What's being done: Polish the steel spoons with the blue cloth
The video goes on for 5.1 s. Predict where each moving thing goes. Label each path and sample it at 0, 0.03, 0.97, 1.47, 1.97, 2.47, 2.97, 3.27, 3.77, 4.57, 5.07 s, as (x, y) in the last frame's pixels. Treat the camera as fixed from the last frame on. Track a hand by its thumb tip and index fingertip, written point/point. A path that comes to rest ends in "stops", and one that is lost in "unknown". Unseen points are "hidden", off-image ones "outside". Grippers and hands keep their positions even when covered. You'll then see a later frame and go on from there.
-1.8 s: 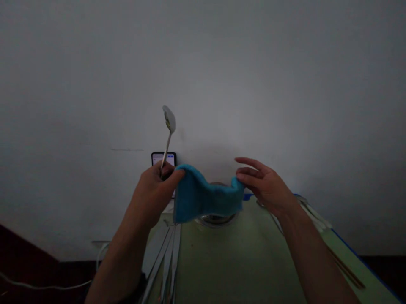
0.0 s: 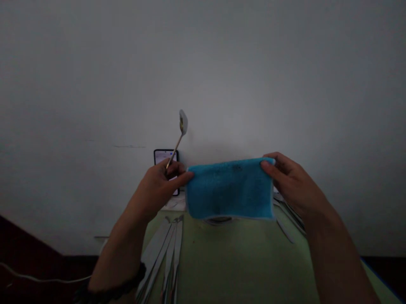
blue cloth: (230, 190) (232, 189) (273, 155) (226, 189) (225, 201) (231, 237) (223, 244) (237, 237) (236, 177) (247, 216) (237, 208)
steel spoon: (178, 143) (178, 142) (202, 176) (204, 186) (202, 190) (203, 208) hidden hidden hidden hidden (201, 197)
left hand: (192, 173)/(183, 177) (193, 174)/(184, 177) (196, 183)/(192, 194) (202, 190)/(197, 201) (199, 193)/(189, 207) (201, 207)/(194, 219) (205, 216)/(207, 228) (208, 213)/(204, 226) (215, 185)/(212, 205) (220, 197)/(200, 224) (185, 164)/(201, 162)
right hand: (262, 164)/(259, 165) (264, 162)/(260, 162) (291, 152)/(287, 150) (225, 180)/(229, 162) (224, 180)/(225, 185) (219, 222)/(215, 223) (207, 230)/(209, 231) (227, 220)/(224, 227) (246, 167)/(236, 162) (234, 192)/(240, 199) (228, 182)/(230, 188)

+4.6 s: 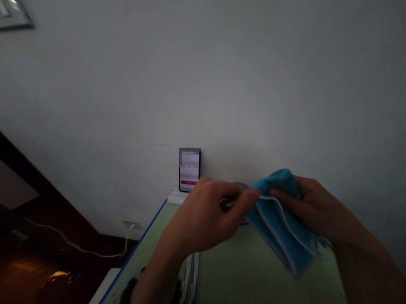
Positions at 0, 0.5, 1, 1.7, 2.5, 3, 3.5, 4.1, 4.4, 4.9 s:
blue cloth: (282, 220) (271, 210) (276, 212) (279, 178) (268, 206) (264, 198) (265, 219) (263, 204) (275, 227) (257, 187)
steel spoon: hidden (237, 192) (240, 194) (255, 192) (238, 193) hidden hidden (228, 190) stops
left hand: (258, 194)/(234, 220) (224, 157)/(235, 158) (224, 158)/(243, 161) (252, 176)/(249, 207) (241, 175)/(226, 207) (244, 183)/(231, 205) (237, 192)/(218, 210) (240, 191)/(229, 208) (241, 203)/(229, 218) (238, 186)/(228, 203)
right hand: (267, 192)/(272, 201) (261, 181)/(261, 187) (264, 191)/(265, 190) (289, 164)/(282, 163) (261, 181)/(264, 185) (265, 178)/(260, 172) (252, 193)/(253, 199) (260, 184)/(256, 182) (260, 202)/(260, 207) (265, 172)/(258, 168)

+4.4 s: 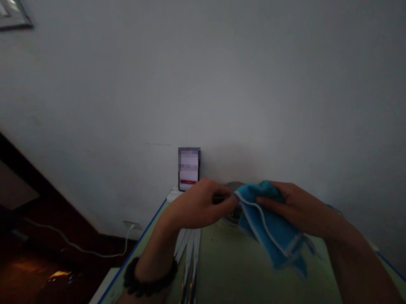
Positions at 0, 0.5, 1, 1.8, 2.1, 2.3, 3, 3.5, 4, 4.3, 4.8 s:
blue cloth: (270, 225) (254, 187) (268, 229) (262, 222) (261, 202) (259, 202) (267, 216) (255, 192) (262, 226) (267, 223) (265, 206)
steel spoon: (225, 189) (225, 188) (230, 193) (238, 201) (230, 191) (226, 185) (242, 191) (234, 181) (242, 198) (240, 196) (241, 186)
left hand: (238, 202)/(226, 217) (236, 186)/(226, 202) (235, 201)/(219, 214) (234, 199)/(219, 212) (235, 185)/(229, 191) (234, 186)/(225, 197) (237, 187)/(227, 198) (233, 183)/(218, 199) (239, 195)/(218, 207) (238, 195)/(219, 207) (237, 188)/(220, 202)
right hand: (256, 201)/(257, 206) (261, 172)/(255, 169) (255, 207)/(254, 208) (255, 209)/(246, 203) (254, 185)/(257, 189) (255, 185)/(255, 187) (255, 199)/(261, 201) (260, 172)/(258, 183) (245, 208)/(248, 208) (261, 210)/(249, 200) (254, 191)/(259, 191)

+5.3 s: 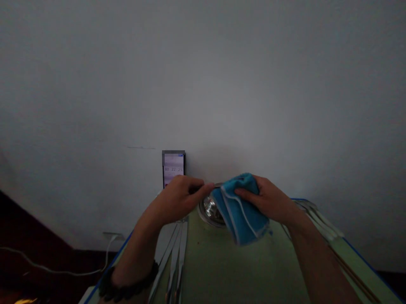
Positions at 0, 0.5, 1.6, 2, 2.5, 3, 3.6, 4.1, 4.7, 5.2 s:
blue cloth: (242, 209) (241, 216) (246, 215) (240, 192) (240, 224) (243, 216) (247, 222) (240, 195) (259, 226) (253, 216)
steel spoon: (217, 186) hidden (223, 195) (218, 184) (213, 200) (217, 197) (219, 199) (216, 186) (229, 200) (224, 194)
left hand: (216, 189)/(200, 206) (218, 194)/(201, 208) (218, 193)/(205, 210) (214, 186)/(202, 203) (212, 194)/(198, 212) (211, 192)/(197, 210) (214, 196)/(198, 211) (216, 185)/(202, 203) (224, 195)/(207, 211) (220, 191)/(205, 207)
right hand: (236, 190)/(235, 191) (231, 201)/(231, 200) (244, 202)/(237, 200) (238, 174)/(241, 180) (233, 213)/(226, 202) (239, 200)/(235, 197) (240, 207)/(235, 207) (239, 176)/(239, 178) (250, 212)/(242, 207) (250, 209)/(233, 191)

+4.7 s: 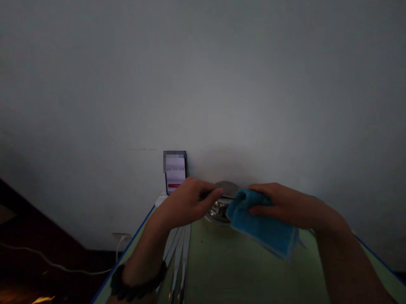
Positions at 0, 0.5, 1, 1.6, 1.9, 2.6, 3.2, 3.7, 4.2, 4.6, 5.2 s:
blue cloth: (261, 225) (255, 214) (254, 220) (256, 208) (255, 202) (254, 206) (245, 177) (251, 212) (238, 190) (253, 172) (251, 180)
steel spoon: (229, 198) (224, 192) (226, 196) (230, 187) (229, 184) (226, 184) (226, 187) (226, 190) (214, 180) (232, 187) (257, 159)
left hand: (223, 193)/(207, 209) (219, 189)/(204, 206) (222, 191)/(206, 208) (218, 190)/(206, 205) (223, 188)/(210, 203) (220, 186)/(207, 196) (226, 180)/(218, 200) (221, 194)/(205, 208) (216, 179)/(202, 197) (230, 193)/(232, 210) (227, 203)/(221, 222)
right hand: (252, 210)/(244, 205) (251, 206)/(233, 189) (246, 204)/(240, 200) (245, 187)/(245, 189) (246, 180)/(247, 183) (243, 185)/(249, 189) (254, 160)/(254, 174) (244, 195)/(238, 196) (241, 167)/(245, 178) (262, 158)/(252, 162) (254, 163)/(240, 164)

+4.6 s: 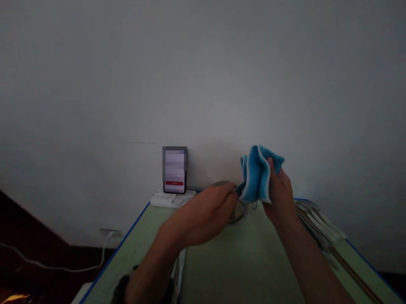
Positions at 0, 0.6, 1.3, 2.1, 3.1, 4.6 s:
blue cloth: (259, 174) (257, 181) (246, 216) (270, 231) (251, 174) (248, 207)
steel spoon: (240, 187) (264, 160) (223, 179) (238, 204) (272, 160) (222, 187)
left hand: (239, 194)/(240, 211) (233, 204)/(225, 223) (206, 164)/(206, 164) (215, 211)/(210, 217) (226, 211)/(229, 213) (205, 187)/(195, 204)
right hand: (269, 160)/(257, 163) (261, 164)/(245, 165) (237, 192)/(240, 203) (251, 211)/(250, 215) (265, 161)/(257, 157) (242, 192)/(240, 195)

